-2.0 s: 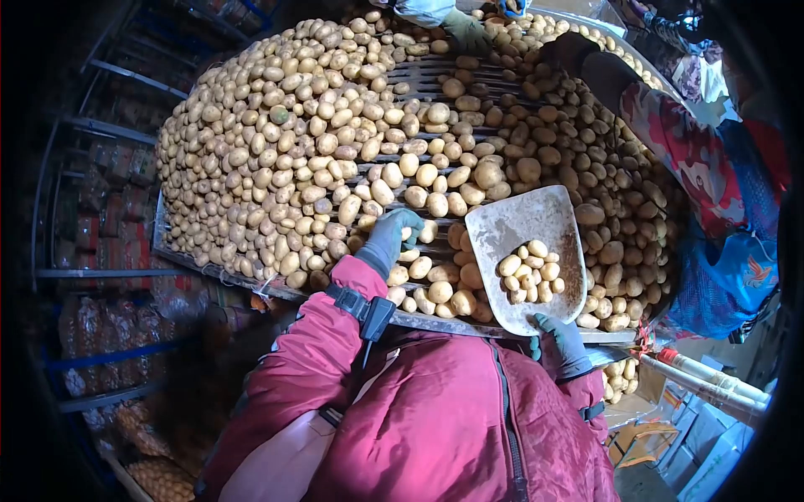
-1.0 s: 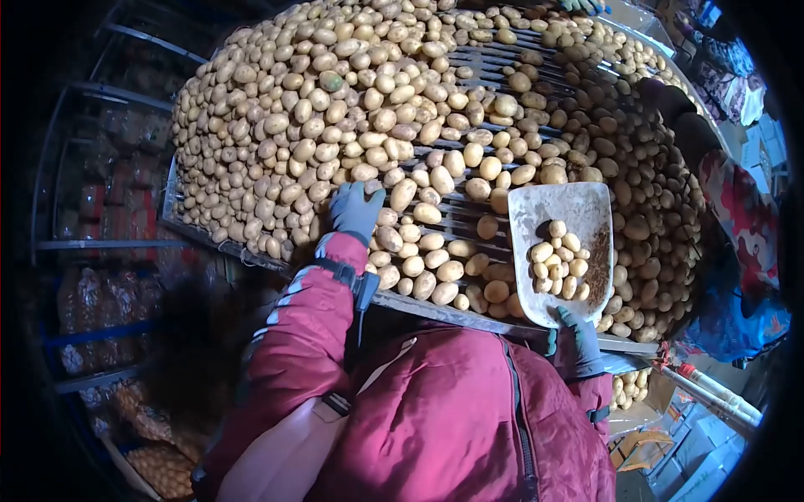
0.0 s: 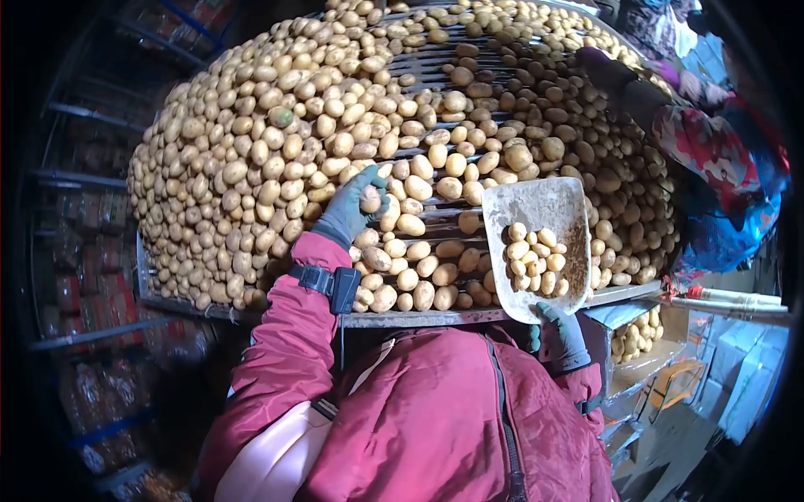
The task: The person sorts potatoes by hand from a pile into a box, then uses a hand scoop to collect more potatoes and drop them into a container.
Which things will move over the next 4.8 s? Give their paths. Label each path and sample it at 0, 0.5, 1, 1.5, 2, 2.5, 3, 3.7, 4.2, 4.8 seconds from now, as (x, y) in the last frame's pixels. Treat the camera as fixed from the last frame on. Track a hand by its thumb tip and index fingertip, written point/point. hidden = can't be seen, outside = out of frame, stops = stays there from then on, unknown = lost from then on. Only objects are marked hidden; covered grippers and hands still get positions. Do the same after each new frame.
white plastic hand scoop: (536, 246) (538, 265) (534, 260) (564, 292) (595, 369) (561, 458) (555, 450) (595, 318) (599, 287) (624, 254)
bunch of small yellow potatoes: (535, 261) (533, 278) (531, 274) (558, 306) (585, 375) (553, 458) (549, 450) (584, 327) (588, 298) (619, 263)
handful of potatoes: (371, 200) (404, 191) (458, 222) (518, 260) (575, 298) (580, 374) hidden hidden hidden hidden
left hand: (376, 172)/(382, 180) (422, 172)/(426, 158) (411, 180)/(413, 170) (422, 180)/(427, 173) (597, 277)/(597, 291) (595, 382)/(589, 382) (581, 382)/(583, 376) (328, 155)/(308, 137) (460, 184)/(445, 145) (554, 178)/(522, 131)
right hand: (544, 305)/(538, 297) (537, 320)/(528, 319) (533, 319)/(527, 314) (550, 348)/(544, 338) (561, 402)/(551, 400) (529, 462)/(523, 457) (525, 456)/(519, 451) (566, 363)/(558, 363) (574, 338)/(565, 340) (611, 303)/(603, 307)

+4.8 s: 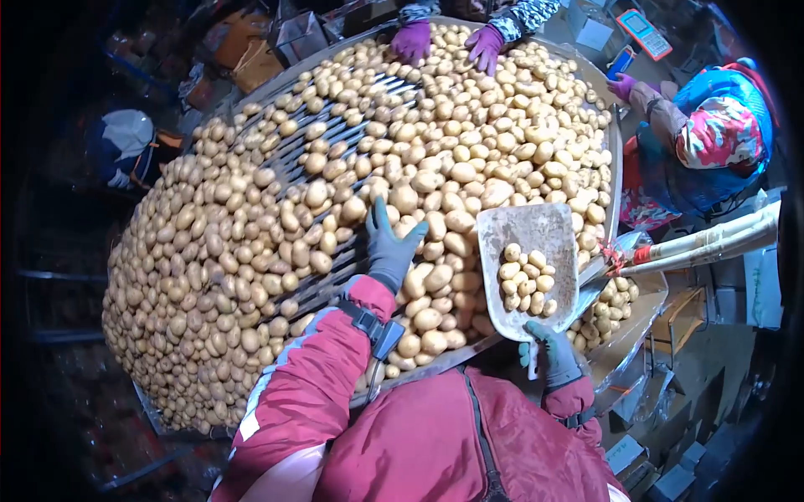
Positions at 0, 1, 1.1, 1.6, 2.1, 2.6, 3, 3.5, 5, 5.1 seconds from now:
white plastic hand scoop: (529, 269) (547, 215) (539, 213) (541, 209) (544, 229) (535, 242) stops
bunch of small yellow potatoes: (526, 280) (545, 227) (538, 224) (538, 223) (543, 239) (536, 254) stops
handful of potatoes: hidden hidden hidden hidden hidden hidden hidden (428, 139) (382, 111) (378, 126)
left hand: (424, 228)/(373, 199) (394, 326)/(355, 291) (412, 333)/(373, 297) (451, 243)/(423, 215) (425, 140)/(409, 127) (430, 130)/(418, 118) (450, 116)/(447, 109) (437, 146)/(428, 136) (387, 113)/(380, 109) (390, 109)/(385, 110)
right hand: (530, 326)/(524, 332) (555, 269)/(549, 280) (550, 266)/(542, 277) (551, 263)/(545, 277) (554, 279)/(548, 293) (547, 295)/(540, 292) (548, 290)/(541, 285) (547, 289)/(542, 295) (548, 290)/(541, 289) (547, 287)/(539, 285)

